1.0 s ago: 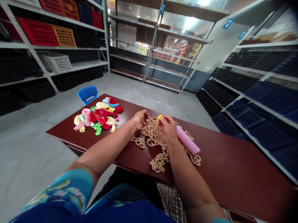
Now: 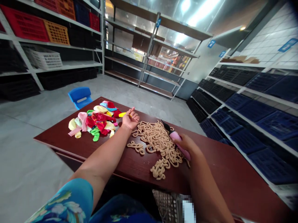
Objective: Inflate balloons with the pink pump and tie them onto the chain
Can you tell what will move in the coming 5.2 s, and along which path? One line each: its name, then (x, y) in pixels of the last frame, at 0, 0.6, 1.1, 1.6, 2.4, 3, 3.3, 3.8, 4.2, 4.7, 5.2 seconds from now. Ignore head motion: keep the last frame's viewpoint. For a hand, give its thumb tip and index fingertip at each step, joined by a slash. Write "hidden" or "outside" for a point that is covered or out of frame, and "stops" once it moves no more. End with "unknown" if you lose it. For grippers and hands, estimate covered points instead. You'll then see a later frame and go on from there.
yellow balloon: (123, 115) (129, 114) (132, 114) (133, 116) (127, 118) (132, 103) (129, 106) (129, 101) (129, 100) (125, 106) (123, 104)
pink hand pump: (178, 141) (157, 130) (156, 130) (155, 128) (158, 129) (171, 128) (163, 128) (177, 134) (167, 127) (171, 129) (173, 129)
left hand: (132, 110)/(133, 108) (134, 112)/(134, 109) (137, 112)/(138, 110) (139, 114)/(140, 114) (131, 108)/(135, 117) (137, 99)/(141, 109) (135, 104)/(138, 112) (140, 99)/(140, 108) (137, 99)/(139, 109) (134, 104)/(137, 113) (133, 102)/(137, 112)
right hand: (174, 138)/(177, 136) (158, 135)/(158, 125) (157, 135)/(158, 126) (156, 134)/(157, 125) (157, 135)/(161, 123) (169, 133)/(174, 127) (165, 135)/(169, 126) (175, 136)/(180, 128) (167, 132)/(170, 126) (172, 134)/(174, 128) (174, 134)/(175, 128)

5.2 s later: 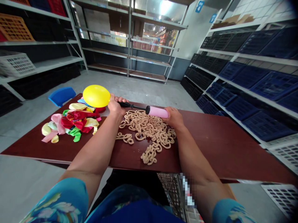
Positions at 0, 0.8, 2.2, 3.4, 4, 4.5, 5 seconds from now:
yellow balloon: (97, 96) (102, 95) (100, 99) (92, 95) (99, 95) (86, 96) (98, 97)
pink hand pump: (156, 111) (151, 110) (154, 110) (153, 110) (152, 111) (163, 111) (152, 111)
left hand: (109, 91)/(116, 102) (116, 92)/(122, 103) (117, 95)/(121, 104) (116, 91)/(121, 101) (122, 93)/(126, 103) (111, 93)/(116, 100) (121, 95)/(126, 103)
right hand: (164, 117)/(164, 111) (159, 115)/(161, 109) (162, 114)/(163, 109) (161, 116)/(162, 110) (160, 116)/(161, 110) (170, 114)/(170, 110) (159, 116)/(159, 109)

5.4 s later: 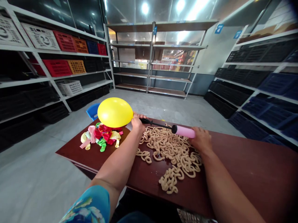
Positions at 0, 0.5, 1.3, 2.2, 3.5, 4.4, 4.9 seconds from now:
yellow balloon: (115, 112) (124, 113) (123, 113) (124, 115) (203, 118) (193, 113) (151, 98)
pink hand pump: (183, 131) (171, 129) (170, 130) (174, 131) (219, 157) stops
beige plastic chain: (169, 151) (169, 151) (169, 151) (169, 151) (169, 151) (169, 151) (174, 157)
left hand: (135, 110)/(138, 117) (144, 112)/(146, 120) (144, 113)/(146, 120) (147, 115)/(149, 122) (167, 129)/(166, 132) (167, 122)/(167, 125) (154, 115)/(155, 119)
right hand: (191, 136)/(191, 130) (180, 134)/(180, 127) (179, 136)/(180, 129) (178, 137)/(181, 125) (174, 136)/(170, 135) unknown

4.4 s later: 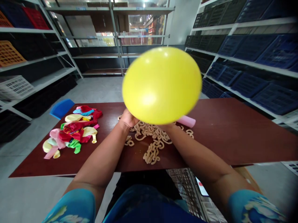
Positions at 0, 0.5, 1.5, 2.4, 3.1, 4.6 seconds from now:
yellow balloon: (162, 85) (116, 77) (154, 92) (153, 91) (147, 89) (150, 79)
beige plastic chain: (153, 135) (152, 133) (153, 129) (155, 131) (151, 129) (147, 132)
left hand: (139, 102)/(140, 105) (125, 98)/(127, 101) (143, 106)/(143, 111) (149, 109)/(152, 112) (146, 107)/(147, 114) (143, 108)/(141, 110)

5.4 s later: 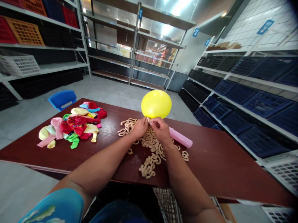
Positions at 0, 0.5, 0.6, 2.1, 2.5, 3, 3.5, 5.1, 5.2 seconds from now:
yellow balloon: (156, 105) (152, 106) (154, 106) (154, 98) (150, 102) (147, 107) (162, 99) hidden hidden
beige plastic chain: (152, 144) (152, 144) (151, 144) (151, 144) (151, 144) (152, 145) (150, 140) (143, 140) (143, 140)
red balloon: (77, 120) (77, 120) (77, 120) (77, 120) (77, 120) (77, 120) (77, 120) (77, 120) (84, 122)
left hand: (148, 119)/(149, 124) (149, 119)/(149, 125) (150, 120)/(149, 126) (153, 119)/(150, 126) (153, 119)/(150, 127) (159, 128)/(153, 133) (151, 114)/(151, 119) unknown
right hand: (152, 122)/(150, 121) (152, 123)/(151, 122) (151, 123)/(152, 121) (154, 122)/(154, 119) (155, 121)/(155, 122) (163, 119)/(162, 120) (159, 120)/(159, 117) (152, 124)/(150, 122) (152, 124)/(150, 123)

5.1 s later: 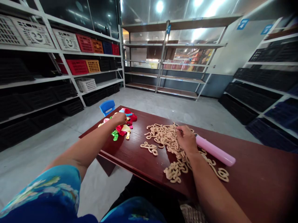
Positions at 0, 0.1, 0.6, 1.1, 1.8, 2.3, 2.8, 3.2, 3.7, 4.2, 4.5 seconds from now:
pink hand pump: (210, 147) (210, 147) (210, 147) (210, 147) (210, 147) (201, 142) (195, 132) (178, 132) (176, 132) (170, 131) (170, 130)
red balloon: (124, 122) (124, 122) (154, 117) (180, 133) (182, 130) (150, 114) (146, 116) (142, 116) (144, 116) (145, 120) (143, 118)
right hand: (178, 130)/(176, 129) (179, 130)/(177, 129) (179, 128)/(176, 128) (183, 127)/(182, 125) (179, 130)/(177, 129) (194, 130)/(196, 127) (194, 138)/(196, 132) (181, 138)/(180, 130) (178, 139)/(178, 130) (171, 138)/(173, 128) (173, 138)/(177, 128)

